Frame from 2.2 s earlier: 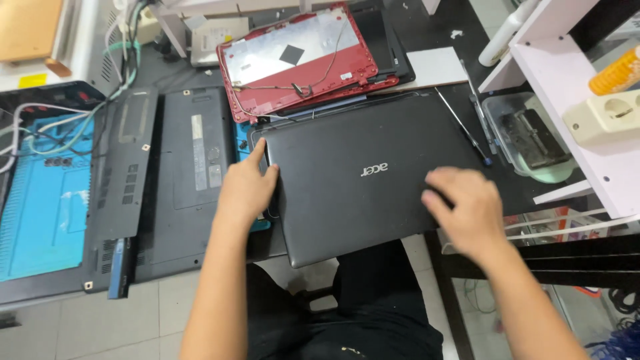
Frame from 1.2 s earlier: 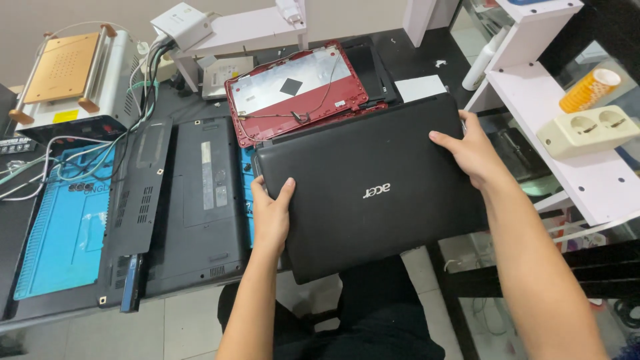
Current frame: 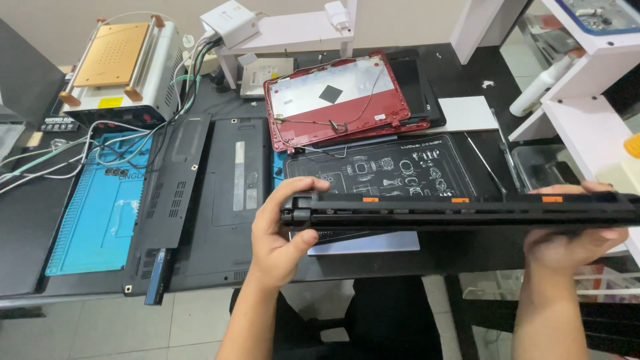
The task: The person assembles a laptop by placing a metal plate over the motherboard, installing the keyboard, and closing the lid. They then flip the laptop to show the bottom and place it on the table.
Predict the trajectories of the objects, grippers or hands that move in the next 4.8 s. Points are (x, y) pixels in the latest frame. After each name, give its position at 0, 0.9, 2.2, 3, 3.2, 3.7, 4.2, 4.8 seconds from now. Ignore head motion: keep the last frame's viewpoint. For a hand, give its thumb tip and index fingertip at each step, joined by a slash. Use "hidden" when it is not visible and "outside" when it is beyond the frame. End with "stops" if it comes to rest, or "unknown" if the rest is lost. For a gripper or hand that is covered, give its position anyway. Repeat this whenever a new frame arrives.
black Acer laptop: (460, 212) (426, 220) (430, 220) (444, 221) (446, 221) (468, 247) (445, 287) (421, 296)
left hand: (319, 232)/(311, 182) (323, 244)/(313, 200) (335, 244)/(326, 214) (340, 237)/(325, 212) (340, 239)/(326, 213) (338, 271)/(311, 227) (321, 291)/(323, 260) (319, 312)/(328, 296)
right hand: (602, 230)/(573, 191) (433, 249)/(443, 210) (480, 226)/(493, 203) (531, 226)/(548, 205) (527, 225)/(545, 209) outside/(622, 224) outside/(604, 300) (566, 338)/(532, 312)

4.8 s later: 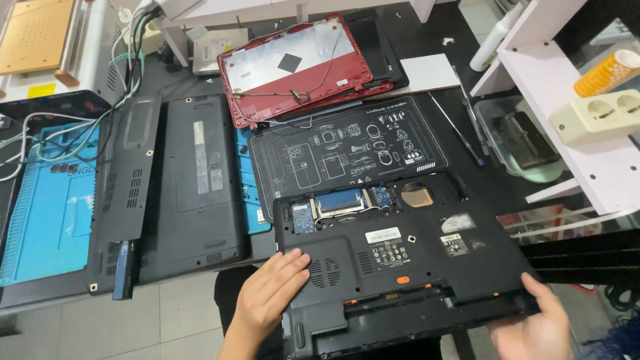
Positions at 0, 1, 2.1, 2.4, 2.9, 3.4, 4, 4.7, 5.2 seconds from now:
black Acer laptop: (395, 256) (386, 264) (377, 200) (369, 178) (365, 173) stops
left hand: (297, 285)/(303, 268) (290, 283)/(302, 267) (281, 222)/(275, 199) (290, 203)/(264, 182) (292, 202)/(269, 176) (294, 200)/(272, 173) (302, 191)/(274, 161) (326, 205)/(295, 169) (328, 210)/(295, 171)
right hand: (529, 274)/(500, 256) (502, 254)/(464, 241) (466, 178)/(459, 161) (444, 155)/(441, 141) (426, 152)/(438, 137) (424, 150)/(442, 137) (413, 146)/(428, 116) (417, 146)/(426, 114) (440, 150)/(434, 122)

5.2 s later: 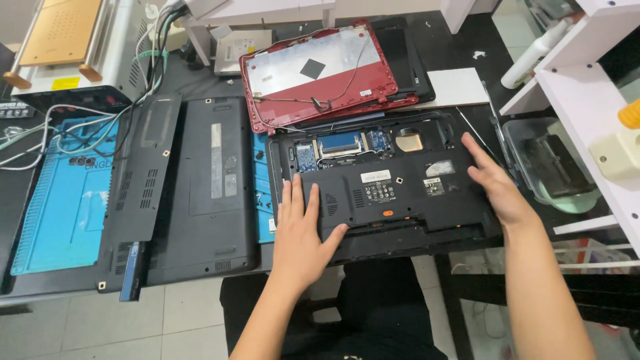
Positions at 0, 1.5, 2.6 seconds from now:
black vented laptop cover panel: (145, 168) (145, 168) (305, 140)
left hand: (343, 227)/(311, 184) (244, 196)/(211, 165) (262, 208)/(248, 150)
right hand: (467, 172)/(461, 141) (378, 219)/(379, 179) (401, 199)/(417, 156)

